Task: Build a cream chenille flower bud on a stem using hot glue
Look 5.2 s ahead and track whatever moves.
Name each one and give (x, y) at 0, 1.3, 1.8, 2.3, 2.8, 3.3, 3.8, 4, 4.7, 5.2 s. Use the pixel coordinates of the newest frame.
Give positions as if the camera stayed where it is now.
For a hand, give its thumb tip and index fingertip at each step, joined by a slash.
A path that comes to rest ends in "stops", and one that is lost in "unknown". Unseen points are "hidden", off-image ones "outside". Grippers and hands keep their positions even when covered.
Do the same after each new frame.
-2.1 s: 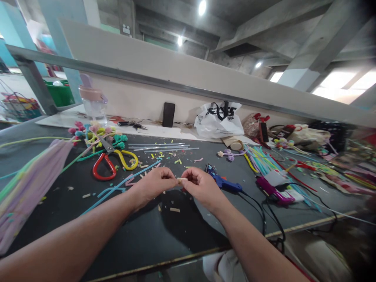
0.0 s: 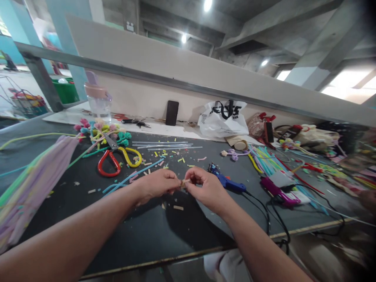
cream chenille flower bud on stem: (184, 183) (178, 168) (178, 167) (180, 168) (180, 168) (179, 170) (180, 171) (182, 176) (188, 183) (188, 183)
blue hot glue gun: (224, 181) (222, 173) (208, 185) (204, 186) (205, 187) (210, 185) (204, 184) (201, 189) stops
left hand: (184, 183)/(177, 191) (178, 169)/(171, 177) (175, 170)/(170, 177) (174, 172)/(171, 178) (175, 172)/(171, 177) (176, 172)/(172, 178) (179, 172)/(172, 179) (181, 178)/(174, 183) (184, 186)/(179, 190) (183, 187)/(177, 191)
right hand: (187, 184)/(186, 183) (230, 184)/(224, 172) (209, 192)/(207, 191) (203, 194)/(205, 193) (204, 191)/(206, 194) (204, 190)/(208, 194) (209, 191)/(208, 186) (215, 195)/(205, 181) (189, 187)/(188, 181) (189, 188)/(187, 183)

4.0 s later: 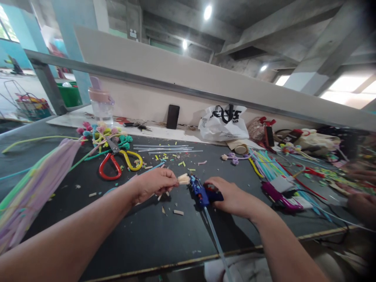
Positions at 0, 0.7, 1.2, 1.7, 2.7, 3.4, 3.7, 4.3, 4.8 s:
cream chenille flower bud on stem: (183, 180) (189, 187) (189, 187) (188, 187) (179, 174) (182, 186) stops
blue hot glue gun: (201, 193) (198, 204) stops
short cream chenille piece: (179, 212) (179, 212) (179, 212) (179, 212) (177, 212) (185, 185) (184, 185) hidden hidden
left hand: (182, 182)/(175, 187) (184, 191)/(180, 195) (184, 191)/(178, 195) (183, 191)/(177, 195) (175, 179)/(170, 183) (177, 190)/(172, 194) stops
right hand: (216, 200)/(205, 185) (190, 191)/(189, 185) (189, 192)/(188, 188) (190, 192)/(186, 186) (185, 211)/(180, 214) (192, 187)/(187, 190) (191, 186)/(188, 191) (187, 189)/(185, 192) (187, 190)/(183, 192)

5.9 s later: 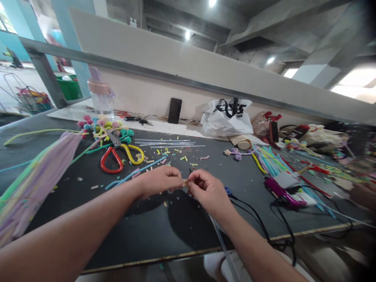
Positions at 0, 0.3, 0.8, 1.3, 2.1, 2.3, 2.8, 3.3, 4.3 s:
left hand: (182, 183)/(179, 189) (181, 183)/(181, 190) (192, 184)/(188, 180) (190, 184)/(189, 184) (187, 185)/(186, 185) (189, 187)/(188, 185) (186, 186)/(189, 187) (184, 186)/(188, 189) (192, 185)/(187, 186)
right hand: (189, 185)/(189, 183) (188, 184)/(190, 182) (191, 181)/(194, 179) (190, 181)/(194, 180) (187, 184)/(192, 182) (188, 182)/(193, 180) (190, 183)/(194, 180) (189, 183)/(193, 181) (191, 188)/(194, 190)

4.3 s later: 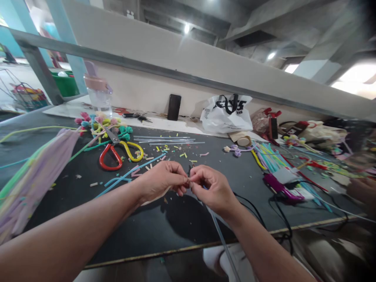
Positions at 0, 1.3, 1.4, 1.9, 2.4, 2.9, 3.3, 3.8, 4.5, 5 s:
cream chenille flower bud on stem: (189, 183) (187, 181) (186, 180) (190, 176) (189, 179) (192, 182) (194, 182) (194, 175) (191, 179) (189, 180)
left hand: (192, 181)/(187, 182) (190, 182)/(185, 183) (191, 182)/(186, 184) (189, 180)/(195, 180) (185, 182)/(186, 189) (189, 183)/(190, 187) (188, 183)/(188, 190) (192, 175)/(185, 178) (192, 180)/(189, 182) (186, 185)/(187, 184)
right hand: (191, 184)/(194, 186) (191, 187)/(191, 189) (191, 187)/(191, 188) (191, 176)/(198, 176) (189, 180)/(194, 179) (192, 178)/(195, 179) (193, 172)/(192, 178) (192, 178)/(195, 173) (192, 178)/(198, 177) (192, 181)/(197, 180)

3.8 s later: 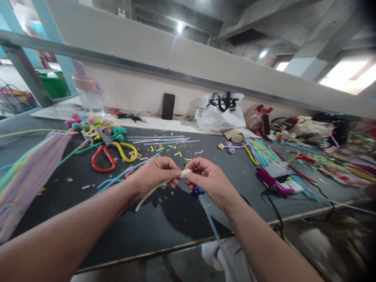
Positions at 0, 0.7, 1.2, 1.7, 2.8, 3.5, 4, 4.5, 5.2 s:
cream chenille flower bud on stem: (186, 173) (183, 176) (182, 178) (181, 179) (182, 179) (182, 180) (186, 172) (183, 164) (184, 167)
left hand: (184, 173)/(178, 176) (185, 178)/(182, 180) (179, 183)/(180, 182) (177, 184)/(179, 183) (186, 180)/(179, 181) (185, 180)/(179, 181) (187, 174)/(180, 176) (182, 169)/(180, 169) (185, 172)/(182, 176)
right hand: (184, 175)/(187, 170) (184, 176)/(190, 174) (184, 179)/(190, 177) (183, 180)/(189, 177) (184, 179)/(190, 177) (185, 180)/(187, 176) (195, 161)/(189, 157) (185, 177)/(186, 162) (182, 170)/(184, 164)

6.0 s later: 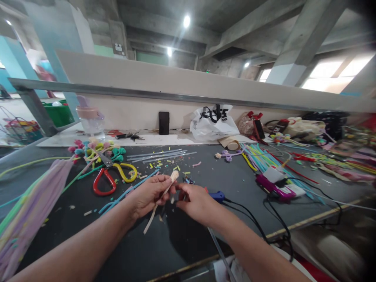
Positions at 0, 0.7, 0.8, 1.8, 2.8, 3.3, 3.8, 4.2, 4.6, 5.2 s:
cream chenille flower bud on stem: (175, 175) (149, 158) (154, 160) (158, 163) (163, 165) (164, 165) (167, 168) stops
blue hot glue gun: (213, 196) (213, 196) (213, 196) (213, 196) (198, 195) (212, 172) (200, 186) stops
left hand: (175, 180)/(174, 189) (153, 164)/(152, 165) (157, 166)/(156, 167) (159, 168)/(160, 170) (163, 170)/(163, 173) (166, 173)/(165, 172) (170, 175)/(166, 175) stops
right hand: (179, 203)/(173, 198) (182, 212)/(169, 203) (197, 196)/(181, 189) (212, 172)/(216, 185) (214, 204)/(194, 183) (204, 180)/(201, 175) (189, 193)/(195, 194) stops

